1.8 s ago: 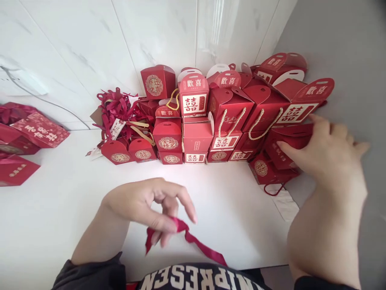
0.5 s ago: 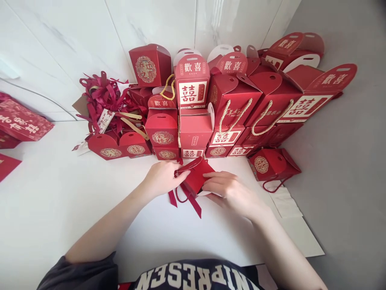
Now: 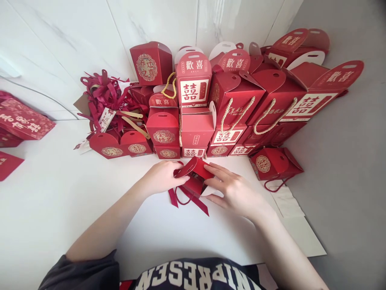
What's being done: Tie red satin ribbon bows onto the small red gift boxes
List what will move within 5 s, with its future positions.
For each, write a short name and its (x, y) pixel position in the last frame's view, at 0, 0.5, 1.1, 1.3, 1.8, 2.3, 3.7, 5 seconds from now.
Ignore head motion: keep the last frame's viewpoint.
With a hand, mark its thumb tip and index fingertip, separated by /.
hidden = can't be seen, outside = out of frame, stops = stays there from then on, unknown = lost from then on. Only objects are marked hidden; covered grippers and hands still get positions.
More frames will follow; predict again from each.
red satin ribbon: (188, 196) (187, 201) (184, 188) (197, 184) (206, 183) (215, 197) (212, 205) (210, 202)
left hand: (190, 176)/(189, 175) (190, 169)/(194, 167) (183, 192)/(188, 180) (177, 195)/(177, 191) (178, 180)/(173, 192) (187, 173)/(189, 170) (193, 176)/(198, 176) (180, 160)/(183, 161)
right hand: (207, 195)/(205, 185) (205, 177)/(203, 164) (195, 175)/(183, 165) (230, 173)/(223, 159) (253, 184)/(251, 174) (209, 182)/(205, 195) (205, 181)/(206, 198) (191, 162)/(194, 162)

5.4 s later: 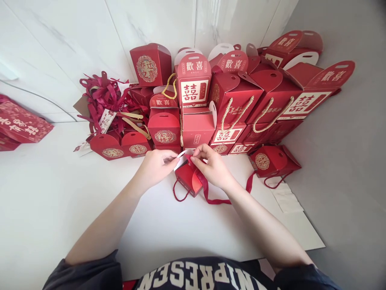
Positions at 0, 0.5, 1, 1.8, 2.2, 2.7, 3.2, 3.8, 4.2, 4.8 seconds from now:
red satin ribbon: (212, 199) (213, 200) (197, 169) (194, 172) (192, 169) (193, 164) (197, 148) (196, 145) (197, 154) (200, 148)
left hand: (182, 159)/(184, 162) (185, 155)/(185, 161) (128, 153)/(122, 157) (177, 166)/(167, 174) (156, 162)/(146, 173) (166, 150)/(172, 142) (193, 144)/(190, 145) (194, 142)/(196, 141) (202, 145)/(194, 148) (199, 171)/(202, 137)
right hand: (194, 158)/(196, 158) (188, 161)/(189, 160) (216, 162)/(215, 166) (213, 178)/(211, 187) (229, 164)/(234, 171) (237, 130)/(241, 130) (221, 125)/(216, 127) (212, 127)/(211, 129) (212, 130)/(206, 130) (211, 128)/(211, 138)

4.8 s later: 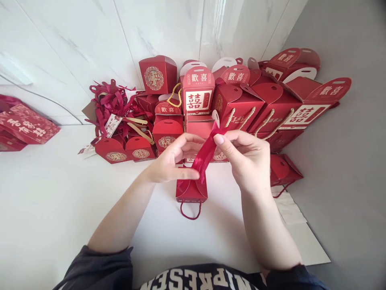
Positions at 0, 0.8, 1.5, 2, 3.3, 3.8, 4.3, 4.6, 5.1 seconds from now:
small red gift box with cord handle: (192, 186) (194, 186) (198, 190) (201, 192) (202, 191) (203, 188) (201, 194) stops
red satin ribbon: (204, 155) (208, 145) (208, 152) (215, 149) (210, 172) (194, 179) (174, 191) (178, 189) (180, 187)
left hand: (202, 179)/(206, 145) (195, 194)/(200, 177) (200, 191)/(202, 190) (203, 191)/(205, 192) (205, 191)/(204, 191) (207, 183)/(207, 189) (202, 186)/(202, 186) (204, 191)/(200, 194) (201, 191)/(205, 194)
right hand: (216, 137)/(215, 146) (220, 125)/(219, 136) (220, 128)/(220, 141) (232, 119)/(229, 131) (218, 168)/(217, 171) (182, 204)/(180, 209) (186, 190)/(185, 189) (205, 181)/(207, 185) (210, 202)/(207, 206)

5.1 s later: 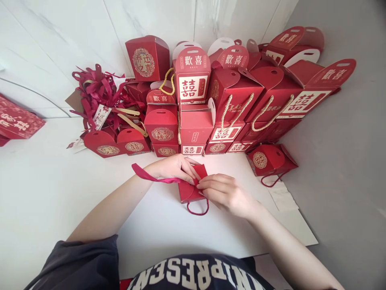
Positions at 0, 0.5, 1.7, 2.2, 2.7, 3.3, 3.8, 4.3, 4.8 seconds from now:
red satin ribbon: (175, 180) (198, 183) (193, 183) (197, 174) (199, 176) (200, 177) (199, 177) (194, 178) (192, 179)
left hand: (197, 183)/(200, 186) (195, 182)/(197, 184) (189, 177)/(191, 178) (190, 180)/(193, 180) (190, 180)/(194, 180) (191, 182)/(194, 181) (192, 180)/(196, 179) (187, 177)/(181, 183) (180, 174)/(175, 180)
right hand: (205, 194)/(202, 197) (204, 178)/(200, 176) (202, 173)/(195, 170) (224, 155)/(217, 152) (204, 176)/(202, 175) (210, 175)/(199, 171) (204, 170)/(203, 170) (210, 171)/(211, 171) (207, 169)/(217, 185)

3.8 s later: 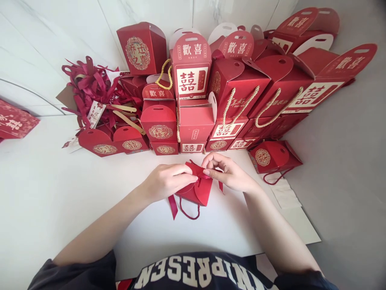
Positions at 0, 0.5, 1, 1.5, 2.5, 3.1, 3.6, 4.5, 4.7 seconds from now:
left hand: (192, 180)/(196, 179) (187, 177)/(180, 183) (179, 174)/(174, 179) (186, 174)/(177, 181) (176, 177)/(175, 183) (183, 166)/(182, 176) (179, 179)/(174, 184) (191, 176)/(192, 179) (193, 176)/(195, 178)
right hand: (204, 170)/(204, 169) (211, 171)/(212, 170) (207, 169)/(218, 184) (204, 180)/(214, 186) (217, 174)/(215, 180) (211, 172)/(204, 175) (211, 172)/(210, 178) (206, 177)/(199, 176) (205, 180)/(196, 175)

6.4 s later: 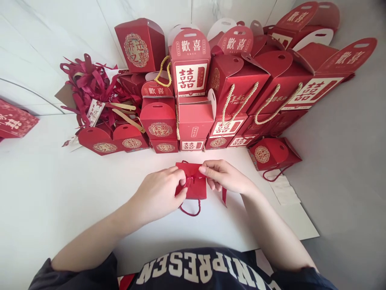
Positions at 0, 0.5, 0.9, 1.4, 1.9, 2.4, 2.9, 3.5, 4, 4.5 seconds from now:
small red gift box with cord handle: (190, 181) (187, 182) (186, 184) (186, 185) (184, 186) (184, 186) (184, 185) (184, 183) stops
left hand: (185, 187)/(179, 189) (177, 181)/(169, 184) (166, 187)/(164, 188) (187, 176)/(184, 182) (188, 181)/(192, 178) (190, 185)/(193, 179) (192, 176)/(182, 172) (190, 170)/(183, 172) (189, 180)/(185, 173) (183, 173)/(186, 173)
right hand: (200, 170)/(206, 180) (202, 177)/(214, 181) (203, 176)/(208, 181) (211, 183)/(213, 185) (213, 187)/(210, 188) (190, 180)/(181, 180) (194, 168)/(196, 172) (192, 176)/(192, 178) (191, 179)/(188, 180) (190, 176)/(189, 176)

